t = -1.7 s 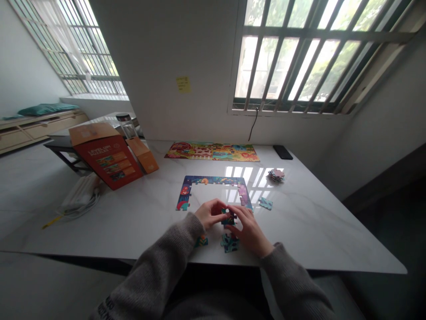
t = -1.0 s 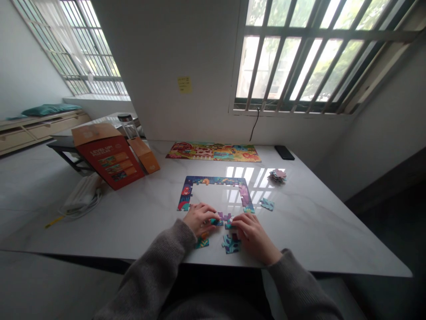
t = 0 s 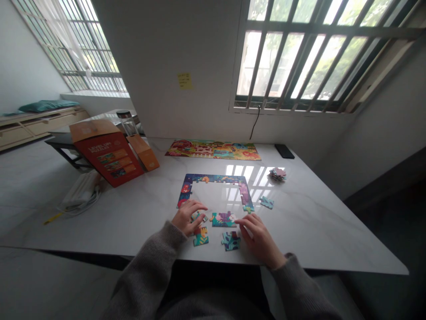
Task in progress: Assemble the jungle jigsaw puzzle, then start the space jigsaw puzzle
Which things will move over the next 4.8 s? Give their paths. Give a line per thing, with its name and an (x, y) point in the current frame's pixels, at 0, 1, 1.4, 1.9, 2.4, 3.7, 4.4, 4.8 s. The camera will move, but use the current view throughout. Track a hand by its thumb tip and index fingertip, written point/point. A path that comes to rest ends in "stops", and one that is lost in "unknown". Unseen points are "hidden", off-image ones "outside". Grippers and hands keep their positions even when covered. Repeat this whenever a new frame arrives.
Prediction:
puzzle piece with orange plant: (201, 236) (201, 237) (200, 233) (188, 229) (180, 214) (180, 207) (181, 208) (199, 219)
yellow-green corner puzzle piece: hidden hidden hidden hidden (186, 229) (185, 234) (203, 194) (203, 195)
white and teal edge puzzle piece: hidden hidden hidden (201, 220) (197, 221) (214, 199) stops
left hand: (204, 214)/(208, 211) (202, 244)/(203, 228) (201, 240)/(204, 225) (193, 234)/(198, 221) (182, 218)/(184, 206) (180, 213)/(182, 203) (181, 214)/(183, 204) (200, 227)/(204, 213)
right hand: (241, 226)/(234, 224) (233, 249)/(235, 236) (233, 244)/(231, 229) (238, 229)/(234, 227) (199, 228)/(194, 216) (189, 244)/(187, 229) (205, 199)/(206, 194) (217, 209)/(215, 212)

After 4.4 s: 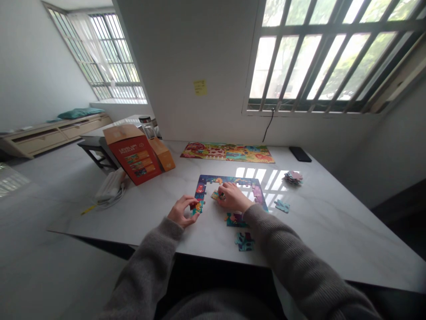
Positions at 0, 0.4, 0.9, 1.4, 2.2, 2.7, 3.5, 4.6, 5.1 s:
puzzle piece with orange plant: (197, 207) (214, 219) (221, 219) stops
light blue corner puzzle piece: (282, 205) (282, 205) (282, 205) (282, 205) (282, 205) (282, 205) (283, 203) (259, 220) (259, 220)
left hand: (197, 213)/(198, 204) (214, 226)/(218, 214) (222, 225)/(224, 214) (221, 225)/(224, 215) (207, 208)/(210, 208) (193, 203)/(196, 203) (198, 205)/(200, 206) (250, 256)/(248, 240) (215, 200)/(221, 194)
right hand: (219, 200)/(220, 195) (231, 210)/(229, 213) (236, 226)/(231, 225) (237, 227)/(231, 225) (256, 227)/(252, 226) (253, 238)/(250, 231) (284, 205)/(287, 207) (263, 219)/(256, 213) (263, 219)/(257, 213)

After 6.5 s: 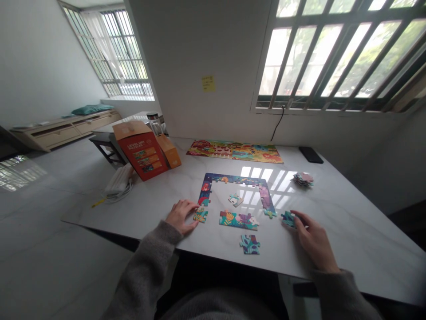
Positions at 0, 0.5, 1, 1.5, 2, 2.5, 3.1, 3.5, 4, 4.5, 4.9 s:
white and teal edge puzzle piece: (235, 200) (235, 200) (235, 200) (235, 199) (238, 197) (237, 194) (235, 197) (234, 196) (233, 200) (247, 199) (264, 216)
light blue corner puzzle piece: (288, 219) (280, 217) (291, 220) stops
left hand: (195, 221)/(199, 208) (195, 221)/(198, 212) (196, 223)/(199, 213) (197, 225)/(200, 214) (198, 225)/(200, 215) (197, 225)/(200, 215) (197, 225)/(200, 215) (197, 225)/(200, 215) (198, 224)/(200, 214) (197, 217)/(200, 210) (230, 226)/(237, 223)
right hand: (294, 217)/(289, 212) (274, 212)/(271, 205) (264, 209)/(257, 205) (235, 203)/(237, 195) (235, 199)/(236, 196) (238, 192)/(238, 185) (237, 192)/(236, 193) (238, 193)/(235, 188) (237, 196)/(232, 195) (250, 195)/(254, 198) (267, 213)/(267, 215)

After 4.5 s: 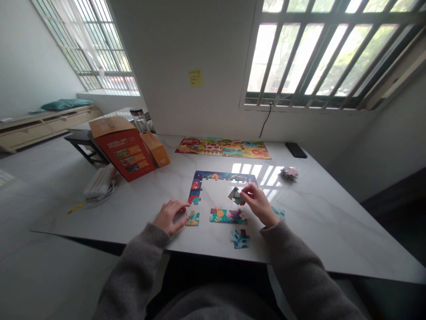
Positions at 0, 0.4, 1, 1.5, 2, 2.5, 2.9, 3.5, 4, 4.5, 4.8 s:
white and teal edge puzzle piece: (236, 196) (253, 211) (263, 234) (259, 229) (253, 219) (250, 218) stops
left hand: (187, 217)/(190, 208) (221, 223)/(227, 220) (234, 226)/(239, 221) (233, 226)/(239, 221) (233, 226)/(239, 221) (232, 225)/(238, 221) (229, 226)/(233, 222) (228, 225)/(234, 221) (198, 206)/(203, 203) (188, 227)/(196, 211) (190, 222)/(189, 218)
right hand: (239, 191)/(243, 194) (256, 208)/(256, 210) (265, 221)/(259, 214) (264, 236)/(257, 218) (259, 224)/(246, 214) (258, 224)/(244, 218) (256, 231)/(244, 223) (245, 239)/(241, 231) (282, 218)/(278, 209) stops

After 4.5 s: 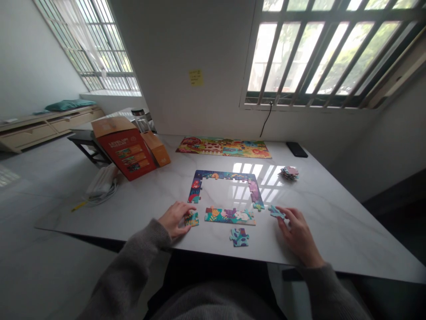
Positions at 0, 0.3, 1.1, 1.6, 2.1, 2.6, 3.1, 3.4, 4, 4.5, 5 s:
yellow-green corner puzzle piece: (192, 219) (188, 219) (243, 212) (261, 215) (257, 217) (259, 216) (258, 216) (259, 217) (261, 214) stops
left hand: (189, 225)/(196, 209) (190, 221)/(189, 216) (236, 203)/(234, 209) (242, 225)/(248, 221) (247, 228)/(252, 222) (250, 224)/(256, 219) (249, 224)/(254, 212) (249, 224)/(253, 214) (252, 219)/(256, 215) (253, 220)/(256, 218) (251, 221)/(256, 220)
right hand: (280, 218)/(276, 208) (281, 218)/(276, 208) (250, 220)/(246, 209) (266, 223)/(260, 217) (267, 224)/(259, 220) (267, 226)/(259, 220) (266, 224)/(263, 212) (266, 224)/(264, 214) (266, 220)/(261, 209) (265, 219)/(256, 212) (265, 221)/(255, 214)

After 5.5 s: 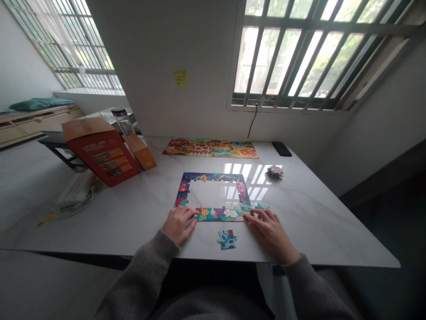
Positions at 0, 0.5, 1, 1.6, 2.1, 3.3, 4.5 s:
light blue corner puzzle piece: (262, 208) (262, 208) (264, 210) (203, 219) (179, 214) (178, 215) (175, 216)
teal and maroon leafy puzzle piece: (227, 239) (227, 239) (227, 239) hidden hidden (226, 238) (194, 205)
left hand: (196, 218)/(200, 214) (193, 219)/(197, 215) (192, 218)/(196, 215) (201, 234)/(202, 217) (179, 221)/(180, 210) (175, 218)/(179, 211) (186, 212)/(187, 207)
right hand: (253, 223)/(243, 215) (270, 213)/(265, 203) (265, 211)/(272, 212) (204, 223)/(206, 213) (210, 223)/(206, 212) (231, 247)/(223, 238) (195, 202)/(198, 200)

